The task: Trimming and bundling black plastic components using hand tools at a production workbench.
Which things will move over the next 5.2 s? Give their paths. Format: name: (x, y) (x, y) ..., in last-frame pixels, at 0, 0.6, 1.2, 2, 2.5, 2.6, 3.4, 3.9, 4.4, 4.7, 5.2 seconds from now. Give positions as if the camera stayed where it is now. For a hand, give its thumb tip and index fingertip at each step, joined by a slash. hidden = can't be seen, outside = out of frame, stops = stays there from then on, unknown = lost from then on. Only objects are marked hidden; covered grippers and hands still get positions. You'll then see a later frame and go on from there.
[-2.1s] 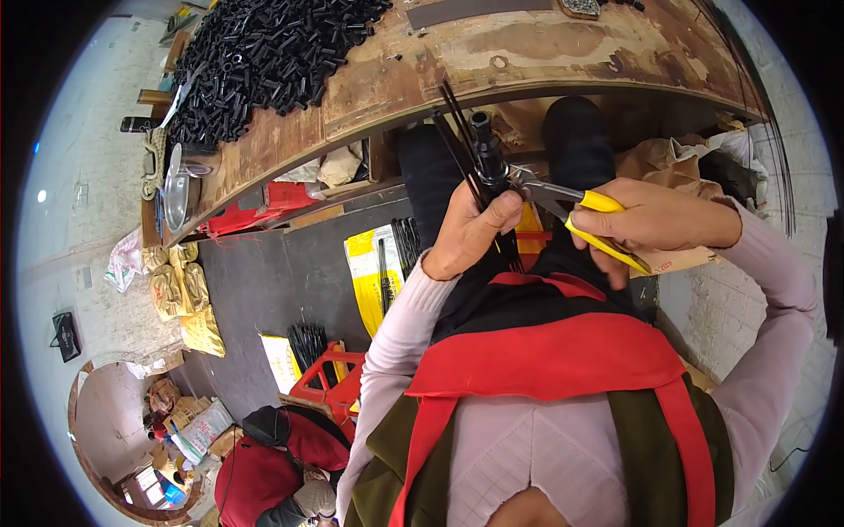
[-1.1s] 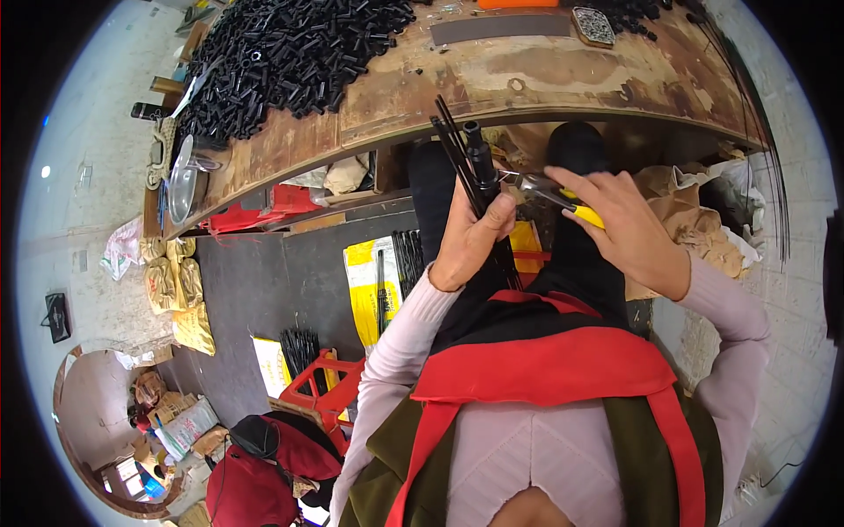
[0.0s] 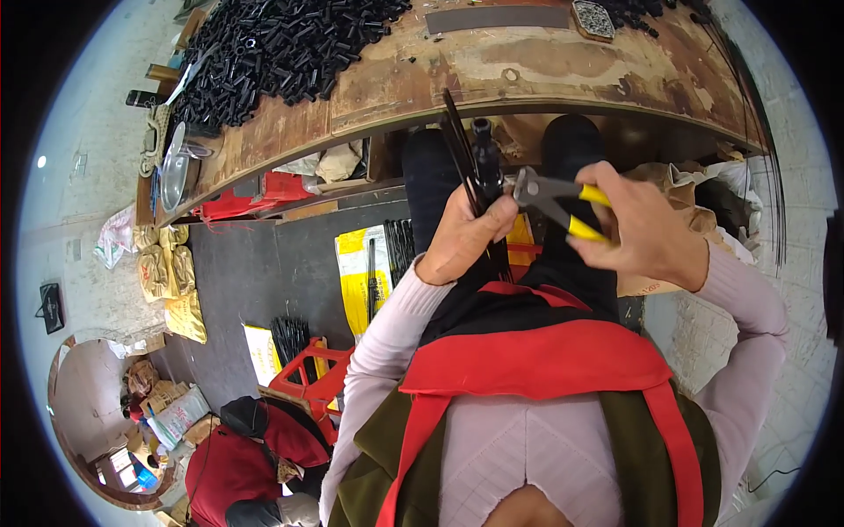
yellow-handled cutting pliers: (570, 206) (567, 178) (571, 203) (577, 259) (562, 229) (563, 233) (568, 218) (590, 23) outside (613, 30) (592, 204)
bundle of black umbrella ribs: (484, 188) (483, 186) (483, 186) (482, 213) (482, 202) (480, 203) (484, 194) (486, 150) (483, 168) (471, 190) (480, 216)
left hand: (518, 201)/(516, 205) (516, 184)/(507, 147) (520, 190)/(529, 173) (520, 243)/(536, 211) (515, 217)/(516, 196) (512, 219)/(512, 199) (512, 212)/(509, 195) (505, 138)/(509, 135) (508, 160)/(512, 156) (498, 182)/(505, 172) (465, 217)/(517, 191)
right hand: (581, 233)/(575, 186) (589, 210)/(580, 161) (598, 225)/(580, 182) (602, 293)/(589, 318) (567, 248)/(556, 236) (564, 248)/(558, 246) (559, 236)/(575, 253) (603, 33)/(600, 25) (601, 4)/(600, 10) (590, 37)/(583, 42) (527, 223)/(531, 214)

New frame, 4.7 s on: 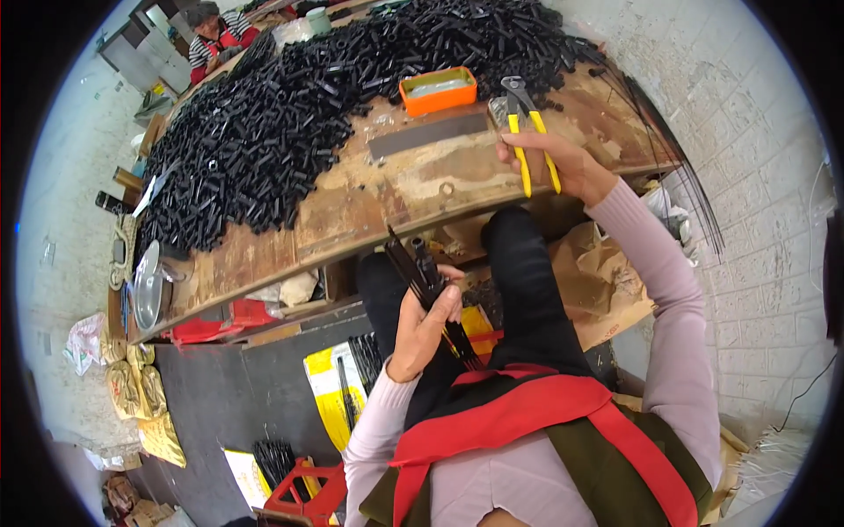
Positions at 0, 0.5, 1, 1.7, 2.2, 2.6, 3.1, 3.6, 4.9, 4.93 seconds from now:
yellow-handled cutting pliers: (526, 126) (534, 281) (538, 290) (522, 297) (522, 321) (517, 332) (525, 282) (513, 159) stops
bundle of black umbrella ribs: (433, 298) (446, 318) (455, 325) (433, 312) (451, 313) (442, 320) (453, 297) (330, 333) (482, 303) (481, 304)
left hand: (454, 287)/(458, 276) (436, 322)/(471, 290) (447, 326)/(479, 288) (413, 306)/(462, 267) (434, 313)/(479, 300) (425, 324)/(466, 283) (436, 288)/(479, 285) (186, 359)/(206, 323) (481, 300)/(476, 278) (480, 300)/(475, 281)
right hand: (508, 138)/(503, 143) (486, 315)/(487, 307) (492, 320)/(494, 313) (520, 307)/(521, 309) (524, 328)/(500, 314) (513, 338)/(519, 365) (533, 297)/(522, 280) (496, 281)/(498, 263) (489, 303)/(492, 285) (489, 307)/(491, 290)

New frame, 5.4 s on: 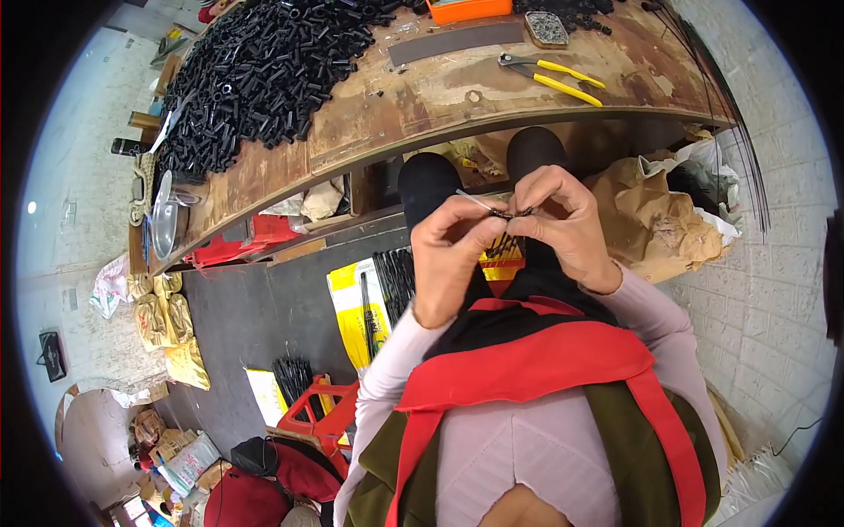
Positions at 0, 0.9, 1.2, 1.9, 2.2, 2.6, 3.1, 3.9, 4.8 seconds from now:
bundle of black umbrella ribs: (502, 235) (539, 224) (519, 170) (530, 184) (522, 217) (523, 237) (532, 211) (591, 209) (578, 213)
small round black plastic cap: hidden (635, 13) (614, 23) (561, 86) (562, 151) (568, 185) (575, 174) (660, 163) (632, 173)
left hand: (498, 220)/(495, 211) (538, 220)/(538, 206) (509, 156)/(504, 148) (545, 169)/(546, 143) (540, 191)/(547, 154) (548, 204)/(557, 180) (555, 201)/(556, 171) (604, 183)/(605, 176) (594, 177)/(589, 172)
right hand: (509, 227)/(531, 209) (565, 214)/(570, 190) (606, 40)/(610, 33) (567, 114)/(558, 102) (571, 143)/(559, 136) (583, 168)/(578, 163) (574, 185)/(582, 164) (629, 195)/(639, 172) (618, 190)/(613, 164)

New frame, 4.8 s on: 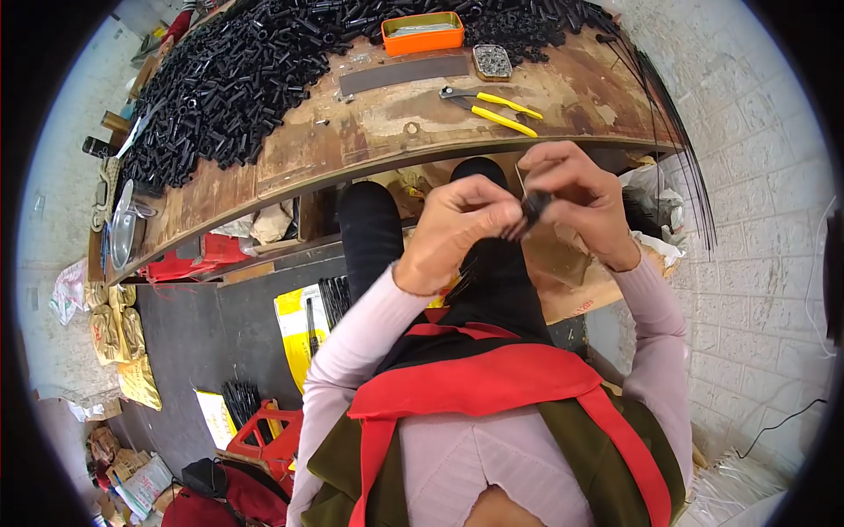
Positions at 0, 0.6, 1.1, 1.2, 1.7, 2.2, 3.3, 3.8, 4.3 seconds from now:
yellow-handled cutting pliers: (489, 107) (489, 107) (489, 107) (489, 107) (489, 107) (484, 104) (452, 233) (468, 241) (455, 230)
bundle of black umbrella ribs: (498, 244) (401, 240) (395, 222) (392, 222) (385, 224) (370, 200) (385, 272) (396, 271) (387, 254)
small round black plastic cap: (535, 204) (332, 172) (341, 148) (342, 150) (327, 157) (319, 117) (346, 270) (371, 259) (348, 228)
left hand: (515, 209)/(513, 204) (395, 193)/(353, 144) (375, 166)/(377, 132) (371, 166)/(365, 124) (373, 167)/(363, 142) (361, 163)/(365, 156) (409, 253)/(415, 205) (424, 258)/(431, 218) (405, 244)/(419, 210)
right hand: (538, 221)/(533, 196) (407, 240)/(407, 237) (392, 224)/(397, 223) (388, 225)/(393, 222) (383, 225)/(389, 221) (493, 130)/(502, 101) (480, 223)/(444, 182) (492, 259)/(484, 216) (492, 261)/(477, 214)

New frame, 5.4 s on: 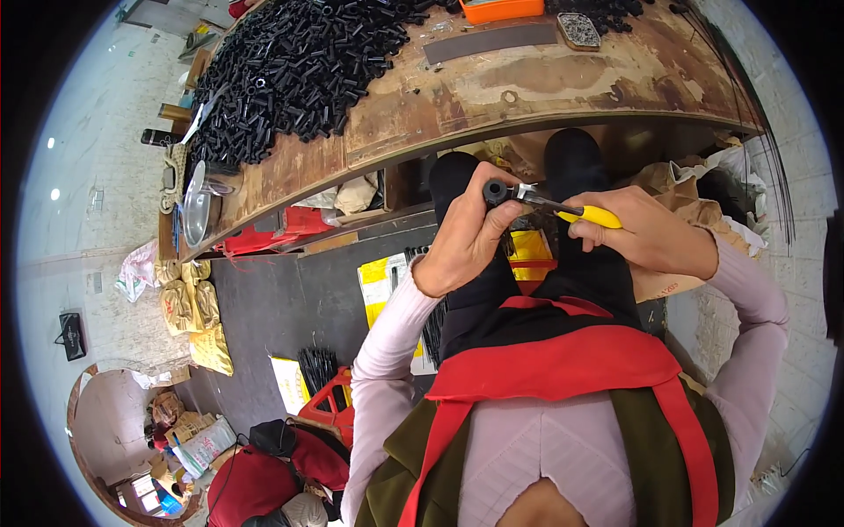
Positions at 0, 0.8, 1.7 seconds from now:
yellow-handled cutting pliers: (567, 209) (590, 47) (596, 19)
bundle of black umbrella ribs: (505, 227) (485, 200) (498, 213)
small round black plastic cap: (494, 191) (450, 164) (497, 189)
left hand: (516, 205)/(512, 188) (472, 160)/(480, 154) (502, 192)/(516, 154)
right hand: (576, 230)/(580, 221) (605, 66)/(597, 56) (575, 45)/(572, 46)

